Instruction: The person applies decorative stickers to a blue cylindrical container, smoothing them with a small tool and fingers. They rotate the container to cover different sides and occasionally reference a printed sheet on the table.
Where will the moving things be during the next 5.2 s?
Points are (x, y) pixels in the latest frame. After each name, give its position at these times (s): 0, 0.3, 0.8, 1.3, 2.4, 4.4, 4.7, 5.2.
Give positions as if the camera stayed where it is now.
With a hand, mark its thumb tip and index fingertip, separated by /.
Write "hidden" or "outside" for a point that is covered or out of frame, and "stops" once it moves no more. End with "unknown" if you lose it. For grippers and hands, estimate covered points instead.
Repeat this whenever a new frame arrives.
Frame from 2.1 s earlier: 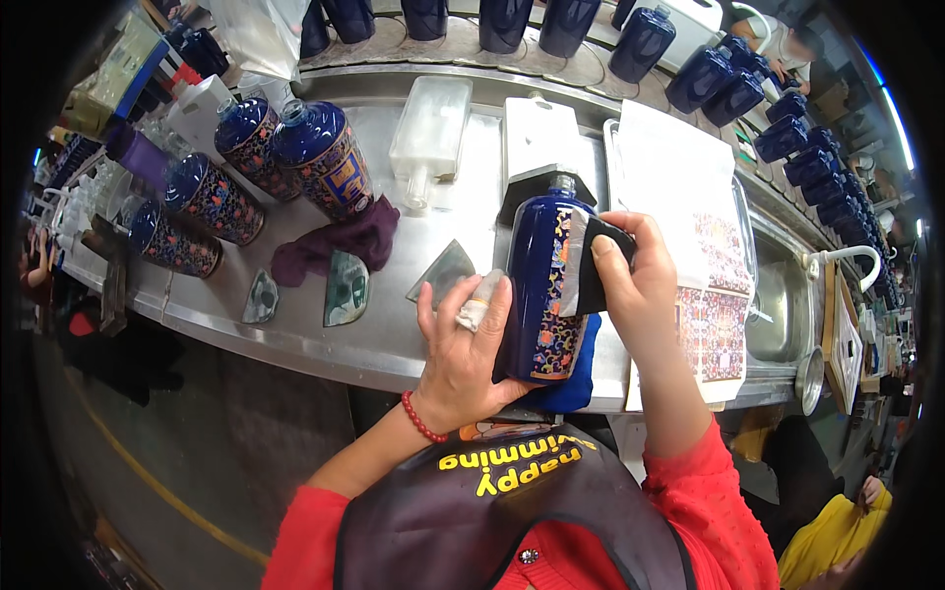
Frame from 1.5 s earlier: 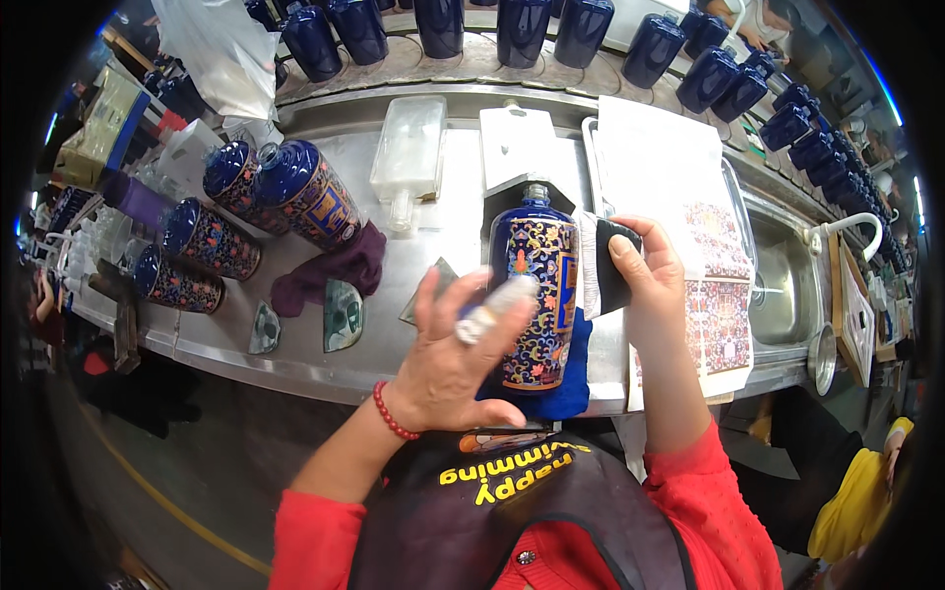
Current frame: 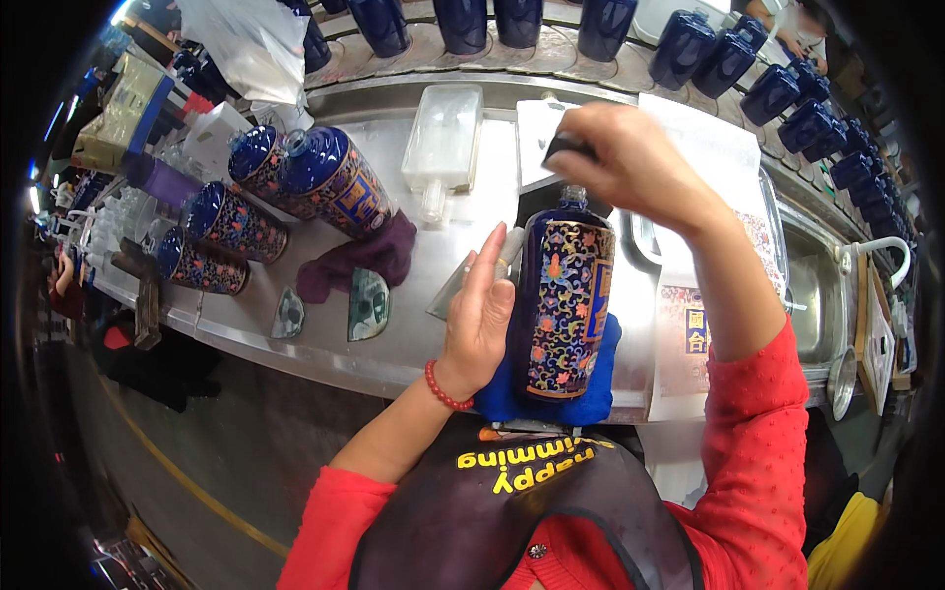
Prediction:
blue ceramic bottle: (565, 299) (562, 296) (570, 281) stops
black scraper with white edge: (567, 149) (601, 170) (527, 351) (590, 255) (600, 304) (636, 296) (632, 301) (630, 305)
left hand: (506, 281)/(496, 225) (531, 370)/(502, 272) (544, 385)/(515, 296) (554, 388)/(510, 295) (558, 386)/(511, 288) (549, 306)/(536, 219) (556, 280)/(545, 207) (553, 276)/(548, 211)
right hand: (557, 159)/(578, 146) (588, 178)/(598, 163) (562, 377)/(544, 367) (599, 294)/(591, 267) (618, 278)/(619, 253) (650, 273)/(643, 258) (644, 279)/(636, 263) (645, 282)/(636, 267)

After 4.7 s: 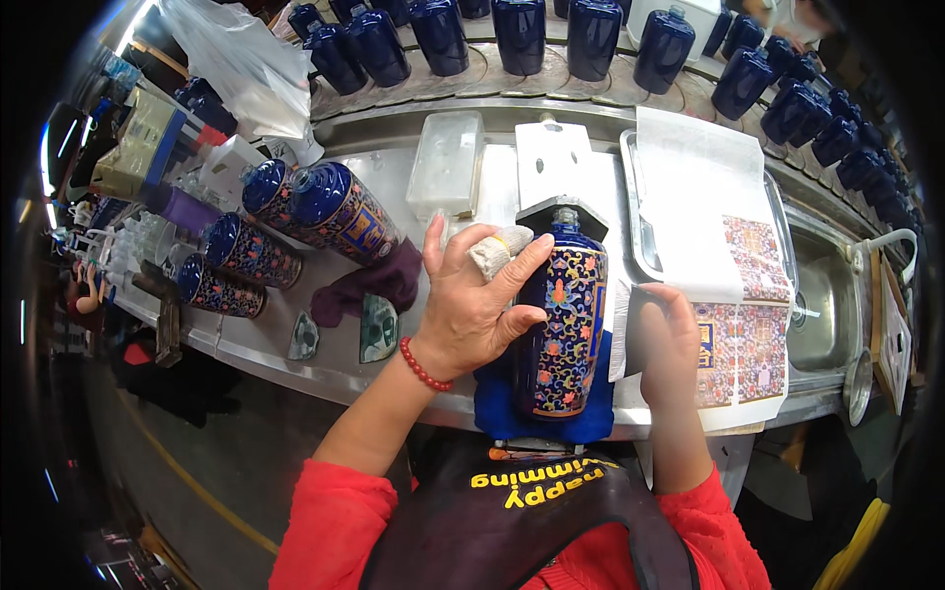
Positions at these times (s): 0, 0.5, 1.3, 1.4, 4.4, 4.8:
left hand: (552, 323)/(545, 244) (550, 317)/(547, 248) (555, 324)/(542, 247) (555, 324)/(542, 248) (574, 399)/(543, 321) (592, 390)/(546, 316)
right hand: (643, 308)/(637, 290) (644, 311)/(637, 294) (641, 313)/(634, 297) (641, 313)/(634, 297) (759, 299)/(758, 279) (629, 328)/(618, 305)

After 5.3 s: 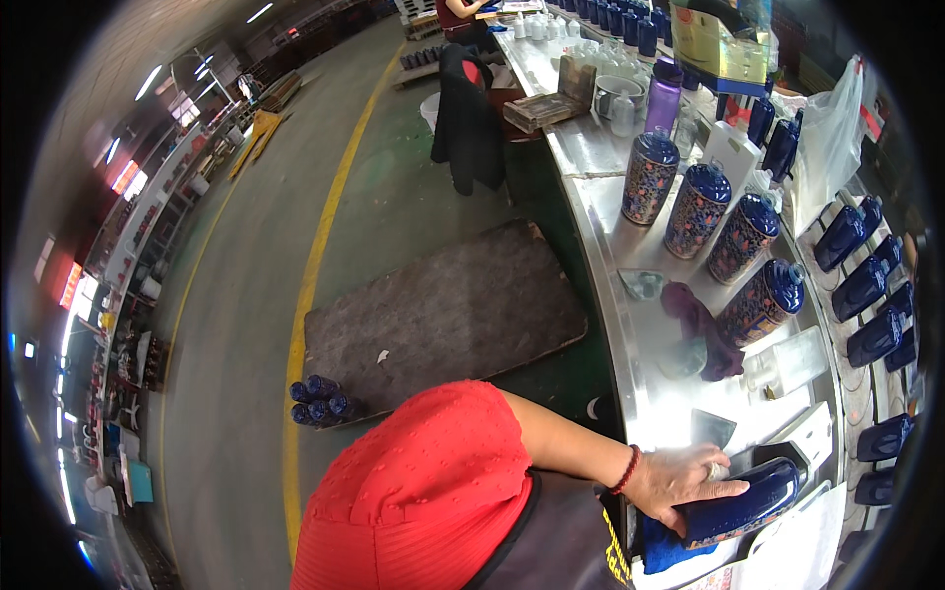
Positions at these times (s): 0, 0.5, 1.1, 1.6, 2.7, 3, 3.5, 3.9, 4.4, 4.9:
blue ceramic bottle: (741, 500) (717, 501) (722, 456) (721, 458) (721, 462) (718, 461) (730, 482) stops
floral decal with gold characters: outside outside outside outside outside outside outside outside outside (762, 551)
left hand: (672, 539)/(746, 484) (648, 518)/(718, 478) (656, 480)/(727, 432) (658, 479)/(726, 432) (656, 487)/(725, 438) (656, 489)/(722, 430) (669, 507)/(733, 463) (671, 508)/(739, 461) (764, 520)/(830, 471) (754, 516)/(758, 505)
right hand: (695, 534)/(708, 517) outside outside outside/(773, 589) outside unknown

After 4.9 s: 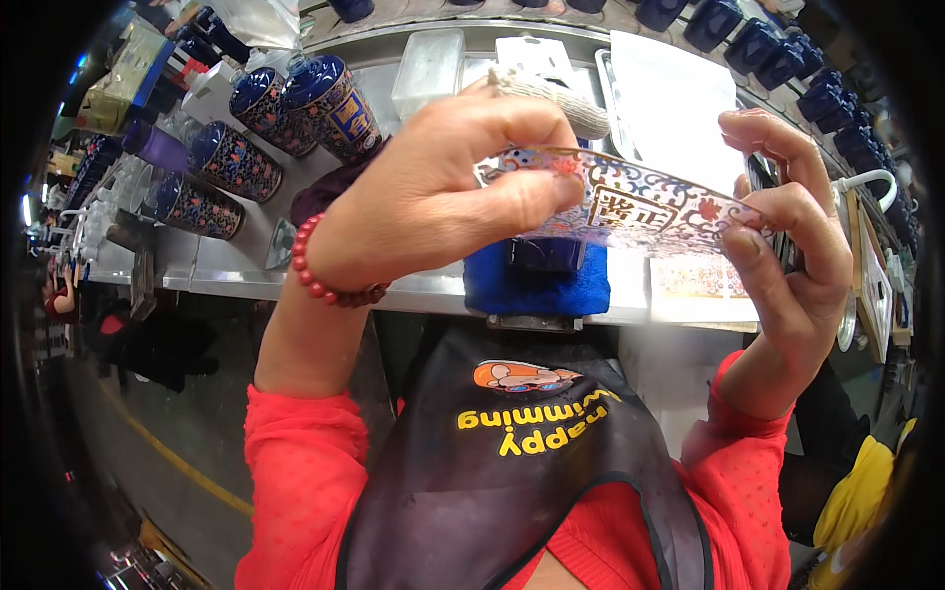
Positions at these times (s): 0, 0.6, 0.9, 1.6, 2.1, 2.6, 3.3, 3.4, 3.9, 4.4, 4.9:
blue ceramic bottle: (543, 243) (543, 243) (543, 243) (543, 243) (543, 243) (552, 149) (519, 169) (511, 170) (502, 172) (503, 174) (506, 166)
floral decal with gold characters: (620, 206) (548, 181) (549, 187) (552, 179) (549, 179) (554, 177) (536, 177) (529, 177) stops
left hand: (563, 192)/(554, 177) (517, 120)/(516, 126) (518, 124)/(526, 124) (510, 118)/(505, 133) (509, 119)/(504, 121) (553, 223)/(532, 144) (548, 277)/(514, 183) (557, 282)/(522, 181) (568, 269)/(503, 180) stops
right hand: (722, 231)/(739, 216) (619, 133)/(625, 145) (612, 139)/(620, 154) (612, 138)/(617, 152) (615, 128)/(614, 122) (578, 203)/(584, 140) (596, 216)/(602, 145) (597, 216)/(602, 146) (580, 234)/(583, 158) (581, 226)/(584, 150) (579, 219)/(580, 144)

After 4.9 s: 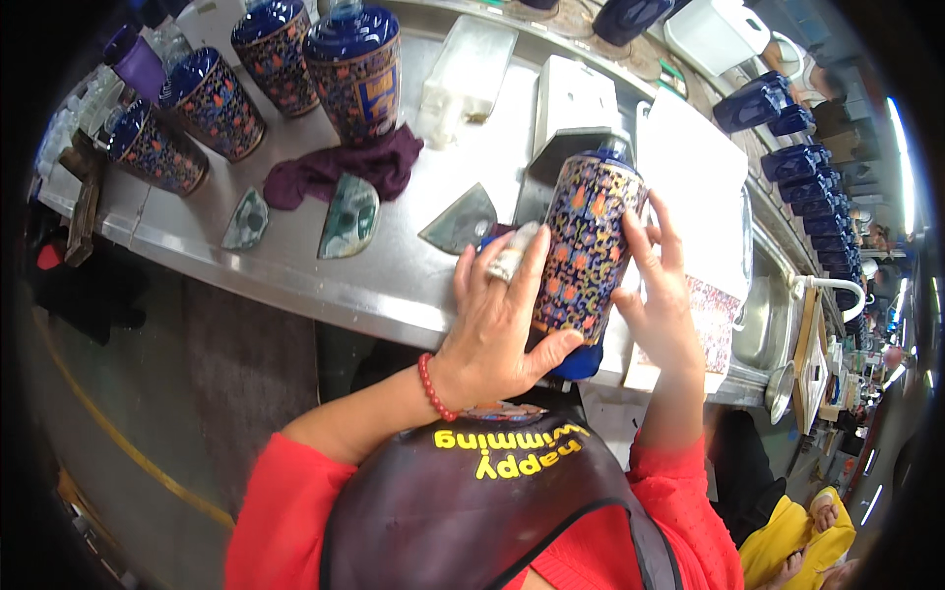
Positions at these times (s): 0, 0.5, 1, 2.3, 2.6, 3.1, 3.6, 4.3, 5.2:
left hand: (578, 342)/(537, 228) (578, 340)/(567, 241) (578, 342)/(569, 242) (579, 339)/(555, 233) (577, 339)/(543, 229) unknown
right hand: (600, 288)/(621, 210) (603, 259)/(618, 190) (600, 256)/(617, 184) stops

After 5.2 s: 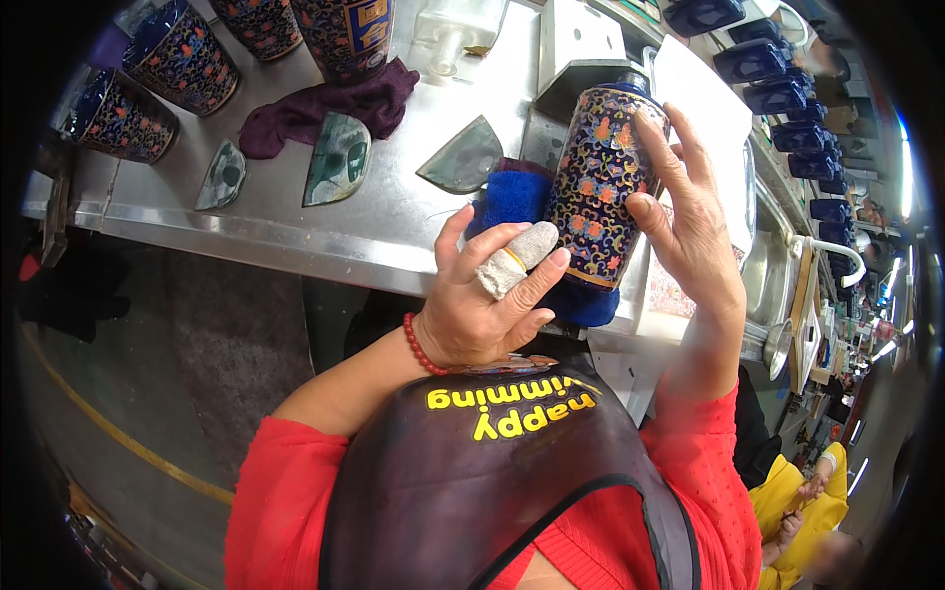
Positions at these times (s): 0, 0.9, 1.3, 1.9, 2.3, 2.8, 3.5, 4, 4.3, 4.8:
black scraper with white edge: hidden hidden hidden (721, 158) (634, 96) (642, 161) hidden hidden hidden hidden
left hand: (549, 311)/(560, 257) (557, 321)/(561, 257) (551, 318)/(562, 266) (547, 313)/(572, 277) (547, 313)/(574, 280) (551, 321)/(575, 275) (620, 196)/(607, 97) (627, 199)/(611, 98) (627, 199)/(610, 95) (625, 205)/(621, 116)
right hand: (621, 197)/(638, 120) (620, 198)/(637, 121) (620, 200)/(639, 123) (687, 170)/(695, 105) (626, 95)/(627, 77) (646, 201)/(634, 176) (665, 184)/(638, 112) (666, 184)/(636, 108) (669, 188)/(639, 115) (666, 208)/(635, 138)

